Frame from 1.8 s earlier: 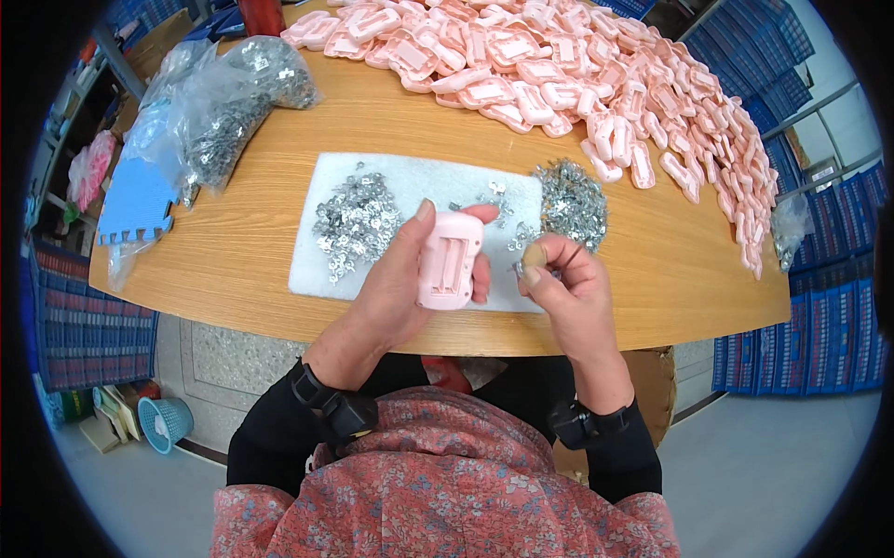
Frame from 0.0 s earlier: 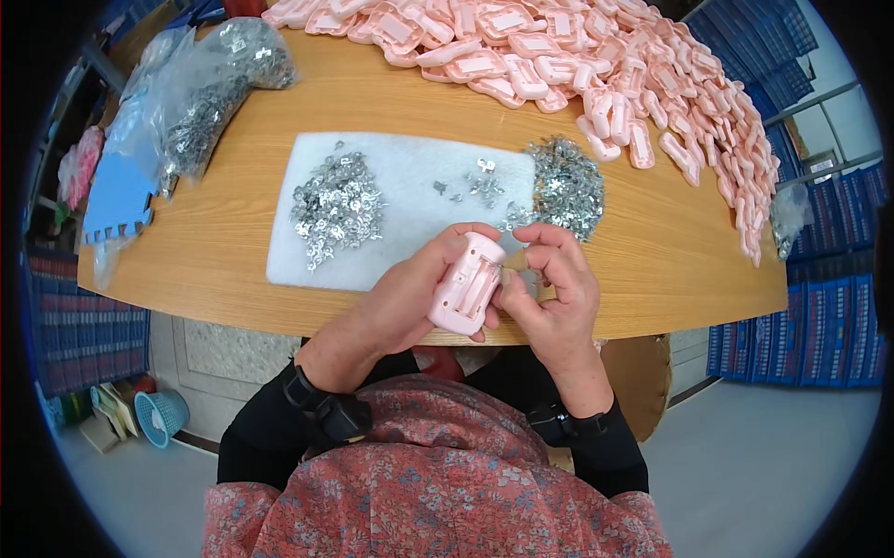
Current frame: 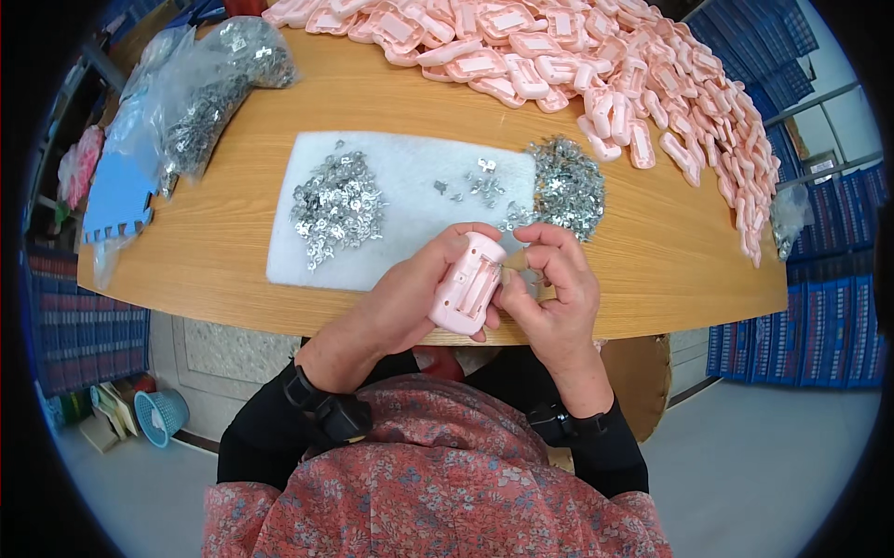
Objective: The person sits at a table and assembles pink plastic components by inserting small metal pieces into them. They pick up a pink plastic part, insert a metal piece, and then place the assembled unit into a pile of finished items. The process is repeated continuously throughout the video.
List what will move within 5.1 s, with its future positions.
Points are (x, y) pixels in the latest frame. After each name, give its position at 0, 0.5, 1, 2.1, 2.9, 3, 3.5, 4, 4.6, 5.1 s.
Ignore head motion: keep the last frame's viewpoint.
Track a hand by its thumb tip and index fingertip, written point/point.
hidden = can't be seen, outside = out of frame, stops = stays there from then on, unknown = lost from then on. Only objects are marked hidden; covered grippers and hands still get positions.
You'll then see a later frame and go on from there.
pink plastic battery casing: (467, 283) (468, 283) (467, 281) (471, 286) (429, 282) (424, 293) (358, 301) (336, 298) (359, 269) (371, 271)
small screwdriver with clear handle: (521, 278) (524, 272) (517, 271) (563, 265) (512, 250) (505, 249) (475, 241) hidden hidden (478, 243)
left hand: (456, 232)/(496, 238) (465, 238)/(499, 240) (464, 238)/(497, 240) (467, 258)/(483, 244) (442, 247)/(482, 253) (428, 247)/(460, 244) (332, 258)/(367, 240) (329, 276)/(357, 236) (368, 248)/(384, 218) (386, 249)/(398, 229)
right hand: (508, 277)/(524, 265) (501, 272)/(517, 259) (499, 269)/(513, 262) (511, 261)/(507, 247) (510, 261)/(512, 255) (507, 265)/(508, 255) (476, 249)/(474, 229) (398, 216)/(392, 201) (429, 209)/(429, 194) (577, 249)/(578, 238)

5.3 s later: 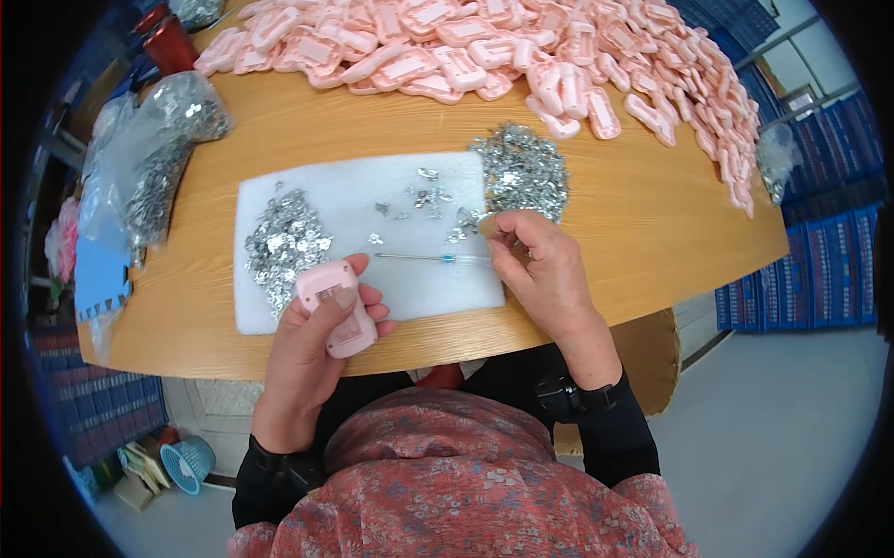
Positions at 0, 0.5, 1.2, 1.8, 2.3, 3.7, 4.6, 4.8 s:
pink plastic battery casing: (337, 308) (340, 311) (342, 307) (343, 314) (337, 300) (378, 308) (365, 321) (355, 326)
small metal battery contact: (374, 239) (374, 239) (374, 239) (371, 233) (366, 277) hidden hidden hidden
left hand: (343, 289)/(359, 263) (351, 293)/(370, 268) (298, 263)/(374, 262) (332, 293)/(376, 273) (353, 283)/(360, 250) (346, 262)/(398, 255) (370, 291)/(400, 281) (360, 291)/(400, 288)
right hand: (494, 247)/(494, 231) (454, 216)/(451, 197) (438, 241)/(434, 220) (385, 238)/(379, 223) (375, 272)/(384, 260) (416, 268)/(417, 249) (415, 282)/(412, 259) (398, 302)/(396, 271)

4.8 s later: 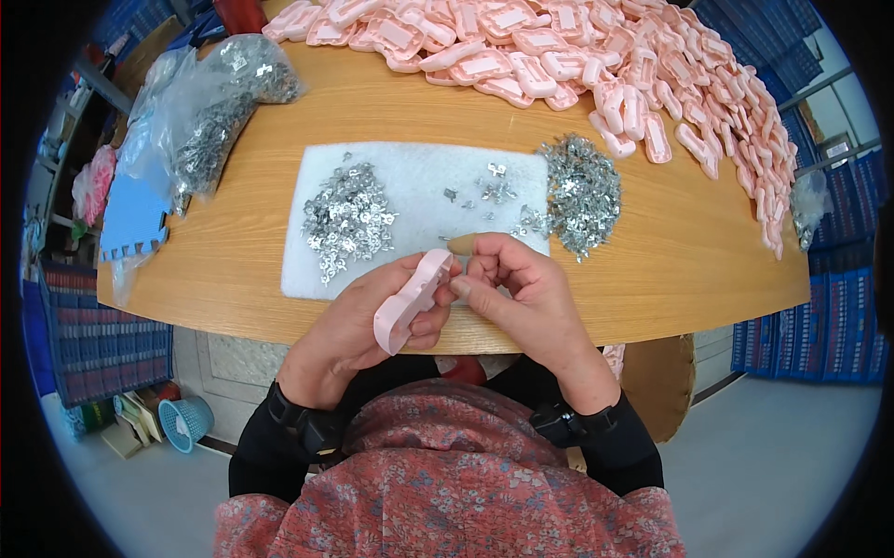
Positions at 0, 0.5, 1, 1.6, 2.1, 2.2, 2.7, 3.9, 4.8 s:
pink plastic battery casing: (412, 301) (414, 301) (489, 312) (426, 285) (435, 269) (440, 271) (436, 248) (450, 264) (469, 288)
small metal battery contact: hidden hidden hidden hidden (546, 153) (546, 149) (535, 150) (494, 221) hidden
left hand: (425, 266)/(461, 271) (425, 264)/(469, 267) (471, 323)/(497, 246) (426, 302)/(458, 266) (457, 262)/(473, 241) (466, 264)/(479, 246) (465, 243)/(474, 220) (417, 210)/(479, 214) (443, 226)/(499, 257)
right hand: (459, 284)/(459, 254) (476, 273)/(469, 256) (515, 281)/(490, 275) (565, 162)/(567, 154) (555, 164)/(556, 160) (554, 154)/(558, 149) (542, 164)/(542, 164) (507, 229)/(514, 223) (483, 253)/(485, 236)

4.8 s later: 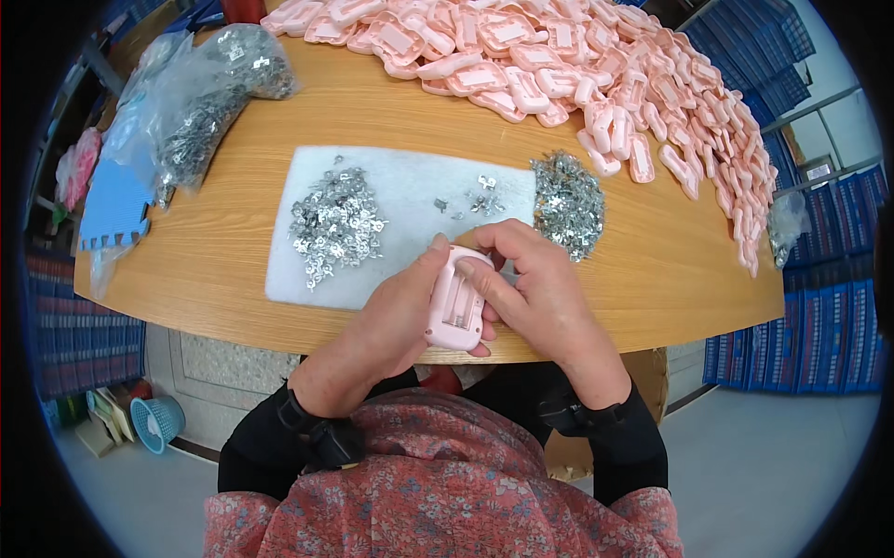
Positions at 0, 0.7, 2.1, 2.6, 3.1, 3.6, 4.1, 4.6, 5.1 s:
pink plastic battery casing: (458, 299) (469, 303) (424, 284) (503, 309) (638, 396) hidden hidden hidden hidden
left hand: (436, 236)/(488, 270) (447, 255)/(469, 247) (440, 251)/(462, 245) (500, 294)/(512, 263) (417, 400)/(423, 402) (278, 382)/(279, 385) (313, 433)/(314, 435) (334, 414)/(335, 416) (299, 355)/(302, 358)
right hand: (475, 265)/(477, 249) (491, 269)/(482, 258) (464, 315)/(461, 297) (509, 355)/(532, 319) (649, 406)/(660, 390) (567, 395)/(565, 401) (496, 384)/(504, 382) (504, 363)/(512, 360) (500, 406)/(509, 402)

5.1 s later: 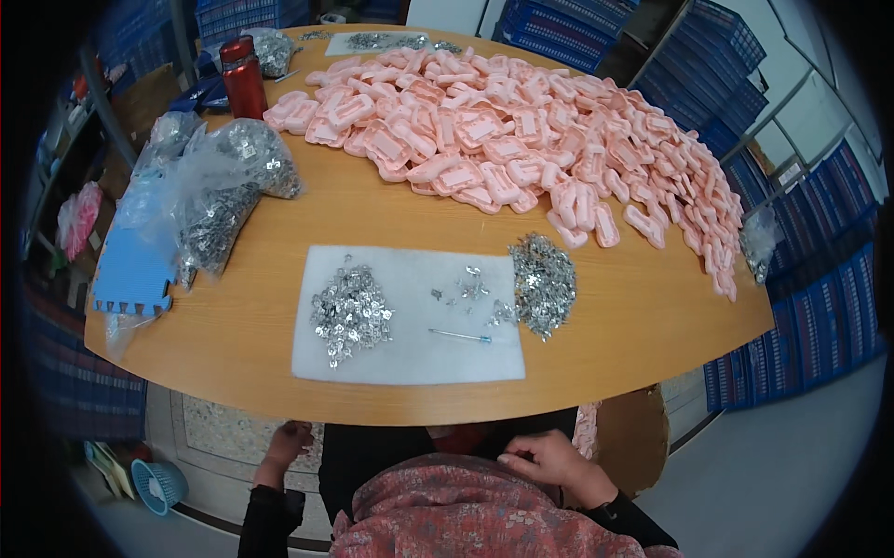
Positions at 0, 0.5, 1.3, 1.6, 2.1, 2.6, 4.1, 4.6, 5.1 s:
pink plastic battery casing: (434, 169) (434, 169) (450, 179) (426, 191) (547, 375) (461, 393) (401, 296) (413, 300) (399, 299)
small metal battery contact: hidden hidden hidden hidden hidden (518, 315) (432, 305) (439, 306) (443, 300)
left hand: (309, 430)/(312, 433) (344, 495)/(331, 494) (428, 184)/(418, 165) (417, 199)/(405, 194) (529, 389)/(529, 371) (483, 369)/(496, 364) (426, 312)/(413, 273) (429, 307)/(426, 278) (419, 313)/(416, 280)
right hand: (504, 459)/(512, 455) (587, 328)/(580, 339) (571, 343)/(569, 353) (570, 343)/(568, 352) (566, 370)/(558, 345) (526, 329)/(524, 309) (445, 308)/(434, 286) (448, 308)/(441, 288) (446, 300)/(443, 285)

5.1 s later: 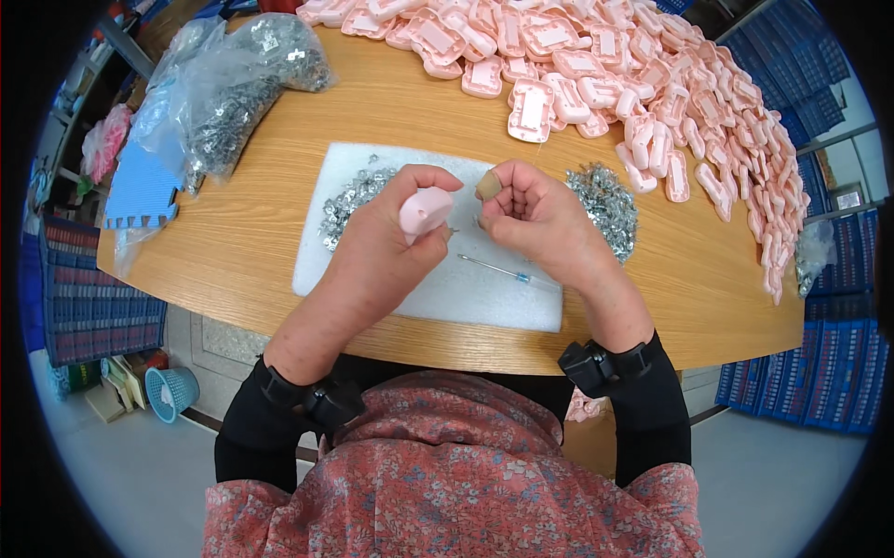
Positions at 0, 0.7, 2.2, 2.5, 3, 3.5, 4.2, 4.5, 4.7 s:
pink plastic battery casing: (425, 213) (419, 227) (371, 269) (389, 270) (393, 265) (392, 242) (435, 323) (423, 304) (426, 297)
small metal battery contact: (479, 222) (461, 231) (452, 232) (463, 233) (463, 233) hidden hidden hidden hidden
left hand: (446, 234)/(449, 193) (456, 231)/(450, 184) (383, 246)/(400, 212) (356, 214)/(427, 215) (380, 219)/(435, 217) (346, 194)/(412, 175) (456, 324)/(475, 290) (448, 300)/(459, 263) (458, 294)/(468, 256)
right hand: (483, 223)/(482, 203) (470, 228)/(471, 201) (469, 240)/(459, 227) (473, 240)/(478, 225) (475, 237)/(484, 217) (454, 275)/(460, 259) (601, 260)/(608, 233) (569, 273)/(571, 257) (563, 270)/(569, 260)

